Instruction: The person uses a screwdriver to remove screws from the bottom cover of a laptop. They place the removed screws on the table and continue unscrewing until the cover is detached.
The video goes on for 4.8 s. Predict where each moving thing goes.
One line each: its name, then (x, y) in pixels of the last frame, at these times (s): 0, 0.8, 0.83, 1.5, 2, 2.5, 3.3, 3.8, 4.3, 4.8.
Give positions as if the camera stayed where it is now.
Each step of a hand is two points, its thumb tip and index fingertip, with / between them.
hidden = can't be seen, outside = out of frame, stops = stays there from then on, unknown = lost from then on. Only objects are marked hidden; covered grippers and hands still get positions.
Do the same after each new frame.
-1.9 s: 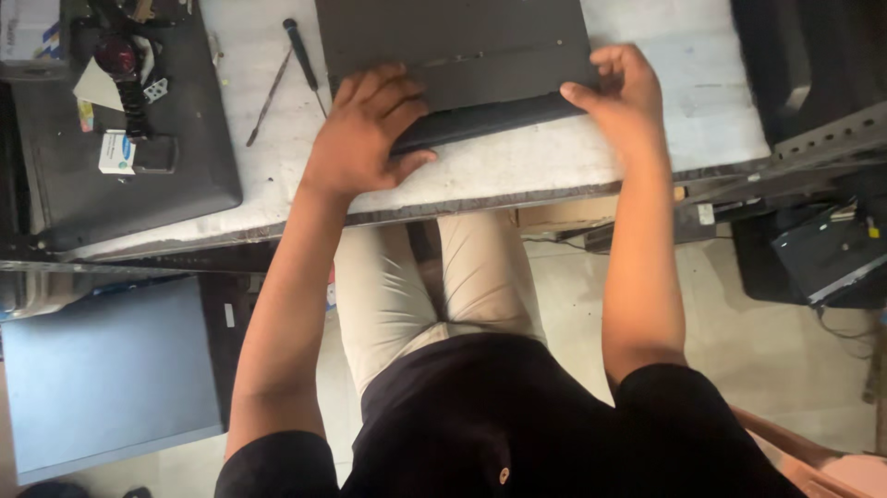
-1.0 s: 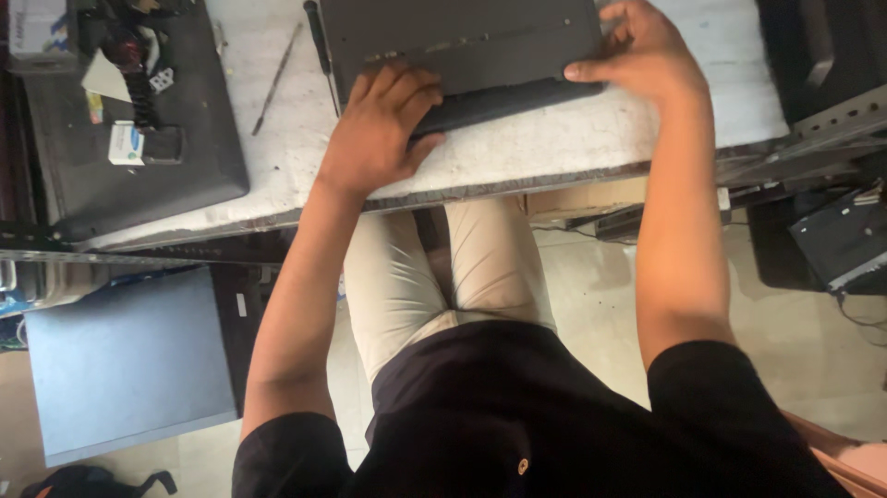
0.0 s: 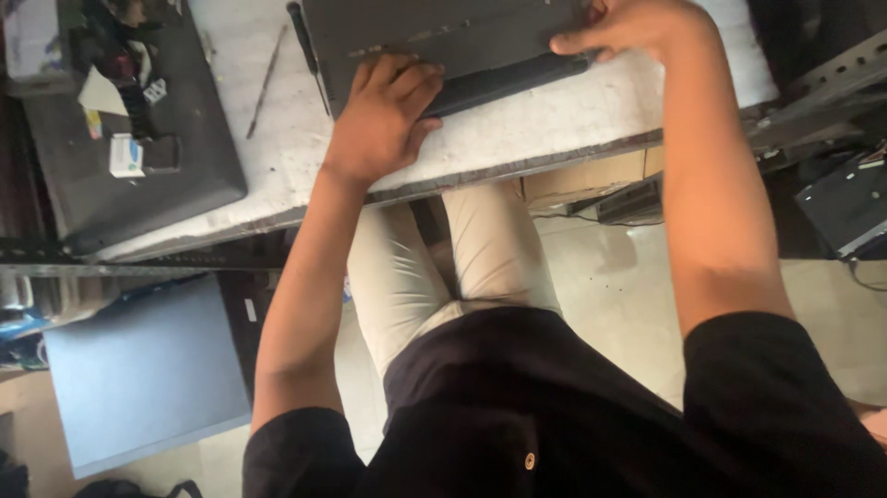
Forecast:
long black laptop battery: (488, 84) (469, 123) (468, 122) outside outside outside outside stops
screwdriver with dark green handle: (308, 51) (308, 51) (308, 51) (308, 51) (283, 44) (268, 28) (342, 7) outside (342, 11) (341, 8)
left hand: (436, 128)/(439, 84) (427, 141)/(416, 105) (412, 126)/(400, 94) (323, 65)/(303, 46) (301, 82)/(294, 61) (275, 73)/(242, 17) (335, 40)/outside (336, 40)/(335, 21) (344, 61)/(341, 36) (338, 39)/(356, 30)
right hand: (558, 55)/(580, 35) (526, 143)/(545, 104) (528, 138)/(549, 100) (726, 32)/outside (692, 58)/(725, 19) (696, 51)/(718, 29) outside (331, 2)/outside (322, 15)/outside (307, 14)/outside

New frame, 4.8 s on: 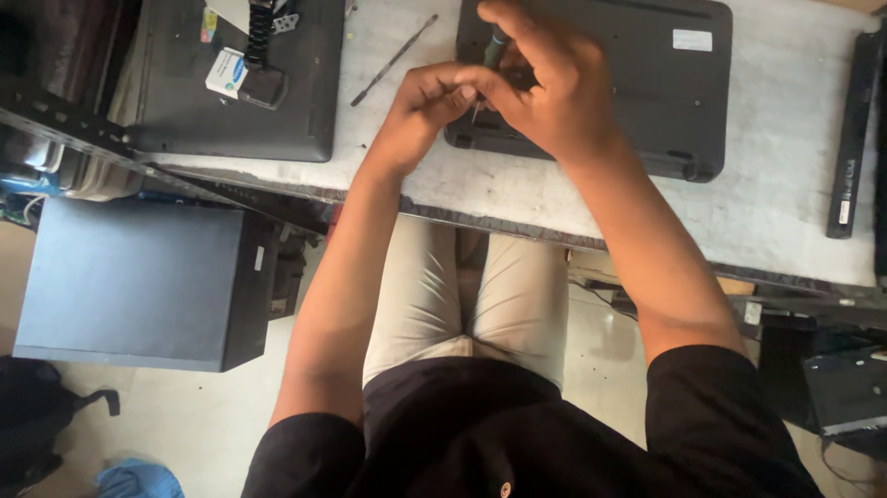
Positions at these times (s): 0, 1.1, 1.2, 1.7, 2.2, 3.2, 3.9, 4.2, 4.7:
screwdriver with dark green handle: (489, 64) (479, 76) (484, 68) (486, 66) (489, 68) (534, 33) (485, 67) (472, 83) (474, 77)
tiny black screw: hidden hidden hidden hidden hidden (471, 94) (379, 132) (373, 140) (363, 153)
left hand: (474, 90)/(492, 86) (485, 106)/(485, 87) (486, 102)/(486, 98) (486, 105)/(473, 76) (490, 104)/(485, 84) (464, 95)/(469, 86) (391, 129)/(389, 102) (419, 121)/(421, 97) (473, 108)/(463, 90)
right hand: (463, 66)/(483, 9) (470, 78)/(465, 35) (470, 80)/(463, 33) (483, 71)/(468, 26) (487, 83)/(470, 25) outside (467, 65)/(484, 9) (461, 91)/(449, 52) (453, 95)/(458, 37)

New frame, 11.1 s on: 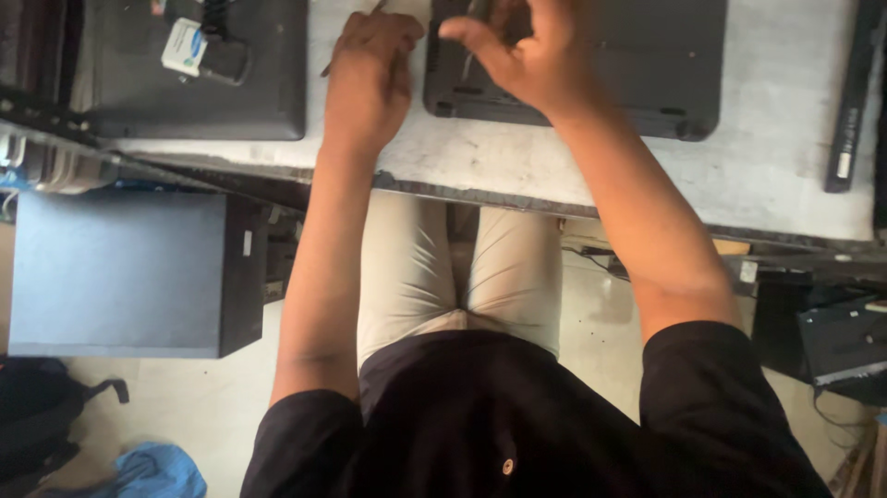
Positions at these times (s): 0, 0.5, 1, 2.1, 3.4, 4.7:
screwdriver with dark green handle: hidden (766, 90) (781, 75) (782, 62) (780, 82) (810, 69)
left hand: (392, 54)/(414, 33) (387, 61)/(405, 54) (386, 58)/(401, 52) (745, 98)/(751, 78) (742, 90)/(769, 81) (618, 98)/(636, 92)

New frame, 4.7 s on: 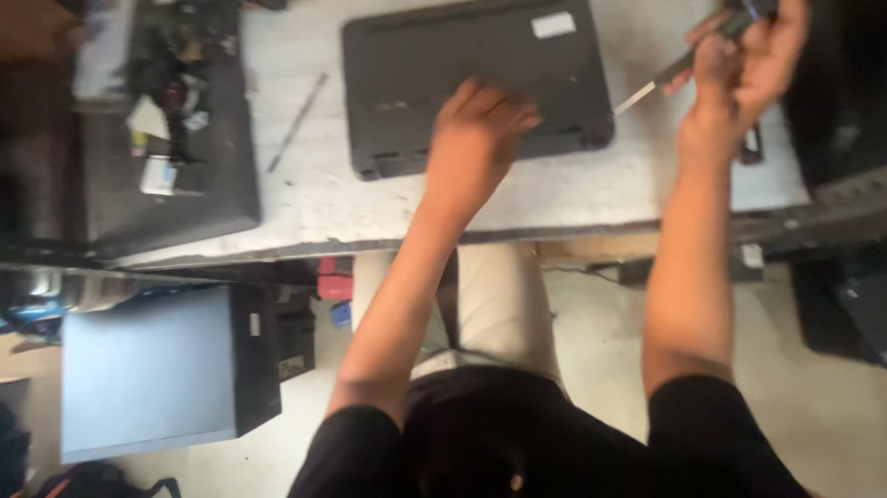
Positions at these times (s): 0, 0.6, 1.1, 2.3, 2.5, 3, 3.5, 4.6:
screwdriver with dark green handle: (679, 65) (637, 89) (644, 84) (647, 72) (646, 78) (647, 77) (643, 83) (652, 68)
tiny black screw: (532, 119) (395, 157) (297, 185) stops
left hand: (513, 129)/(524, 121) (295, 192)/(278, 170) (437, 119)/(430, 102) (631, 113)/(639, 88) (623, 104)/(655, 73) (621, 109)/(642, 92) (624, 113)/(637, 96) (633, 111)/(635, 95)
right hand: (706, 46)/outside (654, 69)/(673, 34) (643, 72)/(660, 50) (630, 82)/(664, 28) (656, 72)/(668, 21) (633, 77)/(668, 26) (649, 85)/(664, 32) (639, 71)/(672, 16)

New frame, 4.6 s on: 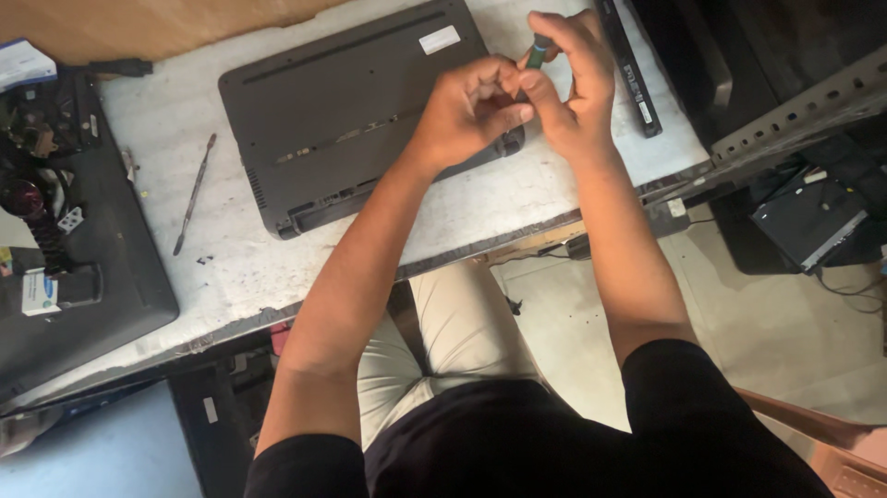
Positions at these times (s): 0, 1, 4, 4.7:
screwdriver with dark green handle: (531, 66) (551, 64) (388, 58) (370, 44)
left hand: (526, 107)/(524, 92) (500, 140)/(500, 125) outside (356, 62)/(362, 45)
right hand: (518, 73)/(533, 16) (563, 53)/outside (375, 28)/(389, 37) (354, 67)/(335, 9)

